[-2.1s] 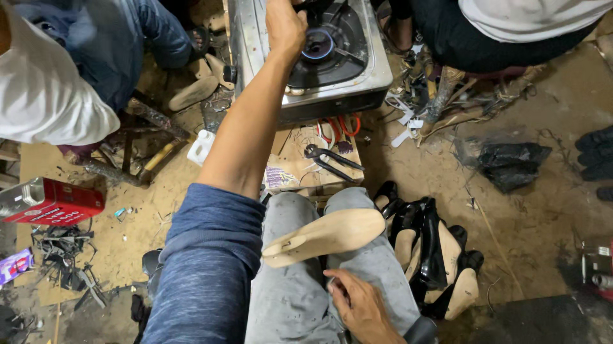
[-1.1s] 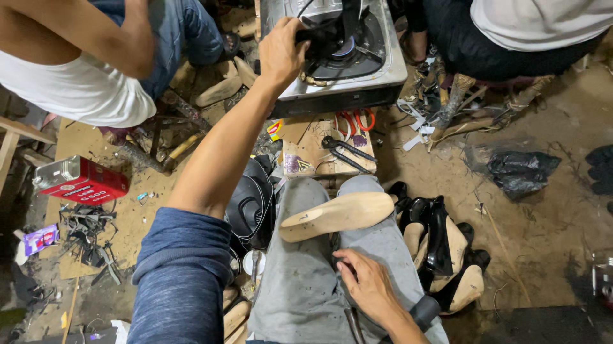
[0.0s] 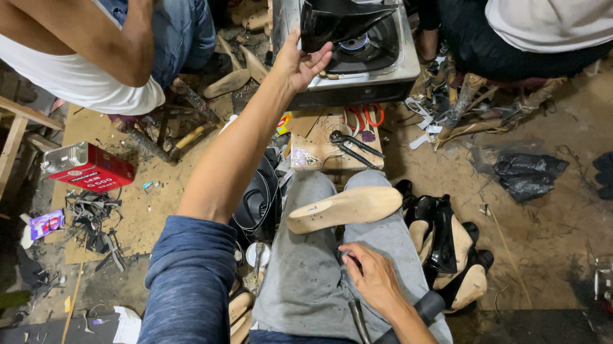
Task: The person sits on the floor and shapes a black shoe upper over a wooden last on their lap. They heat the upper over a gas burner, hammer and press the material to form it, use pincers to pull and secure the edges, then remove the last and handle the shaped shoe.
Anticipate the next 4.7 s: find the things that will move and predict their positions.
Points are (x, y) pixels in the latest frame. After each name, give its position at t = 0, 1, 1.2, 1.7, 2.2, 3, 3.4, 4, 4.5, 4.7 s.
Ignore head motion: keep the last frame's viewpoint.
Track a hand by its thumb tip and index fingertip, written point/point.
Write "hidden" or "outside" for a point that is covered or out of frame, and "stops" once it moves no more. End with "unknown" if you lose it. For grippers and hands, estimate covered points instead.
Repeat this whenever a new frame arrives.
black shoe upper: (340, 21) (341, 34) (343, 32) (338, 24) (351, 38) (362, 191) (357, 191) (356, 214) (369, 231) (371, 229)
left hand: (297, 21)/(319, 34) (325, 49)/(314, 36) (327, 45)/(316, 32) (297, 26)/(313, 28) (323, 60)/(315, 54) (281, 220)/(278, 199) (278, 216)/(275, 197) (295, 236)/(294, 217) (311, 251)/(311, 228) (313, 256)/(312, 232)
right hand: (346, 258)/(344, 248) (345, 259)/(344, 249) (345, 258)/(343, 248) (345, 258)/(343, 249) (349, 259)/(345, 251) (427, 175)/(411, 167) (417, 168)/(415, 170) (410, 197)/(410, 200) (436, 221)/(432, 223) (443, 222)/(441, 226)

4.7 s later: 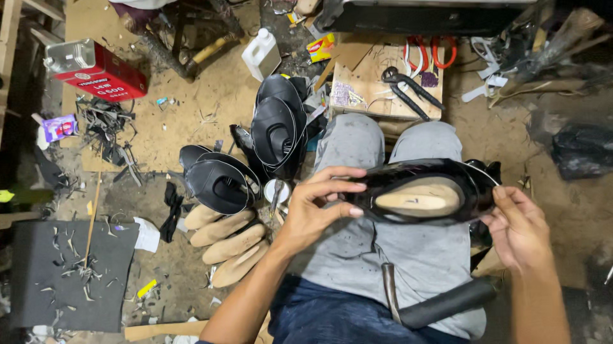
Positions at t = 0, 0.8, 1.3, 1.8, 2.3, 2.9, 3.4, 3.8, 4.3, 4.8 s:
black shoe upper: (420, 191) (419, 197) (420, 199) (407, 198) (401, 194) (383, 180) (377, 122) (371, 117) (415, 123) (447, 171)
wooden shoe last: (417, 200) (417, 200) (417, 200) (417, 200) (417, 200) (385, 156) (387, 116) (379, 106) (429, 122) hidden
black-handled pincers: (409, 91) (409, 91) (409, 91) (409, 91) (409, 91) (409, 91) (413, 89) (405, 83) (564, 85) (505, 223)
left hand: (357, 214)/(360, 188) (364, 231)/(367, 201) (364, 234)/(367, 206) (334, 221)/(337, 194) (336, 205)/(332, 179) (427, 213)/(460, 185) (383, 104)/(375, 63) (377, 103)/(368, 62) (419, 119)/(421, 71) (453, 181)/(477, 146)
right hand: (498, 193)/(494, 197) (498, 193)/(493, 193) (495, 194)/(496, 197) (485, 197)/(479, 198) (483, 202)/(479, 203) (486, 205)/(470, 205) (431, 89)/(430, 79) (417, 89)/(417, 76) (568, 87)/(538, 68) (495, 243)/(472, 225)

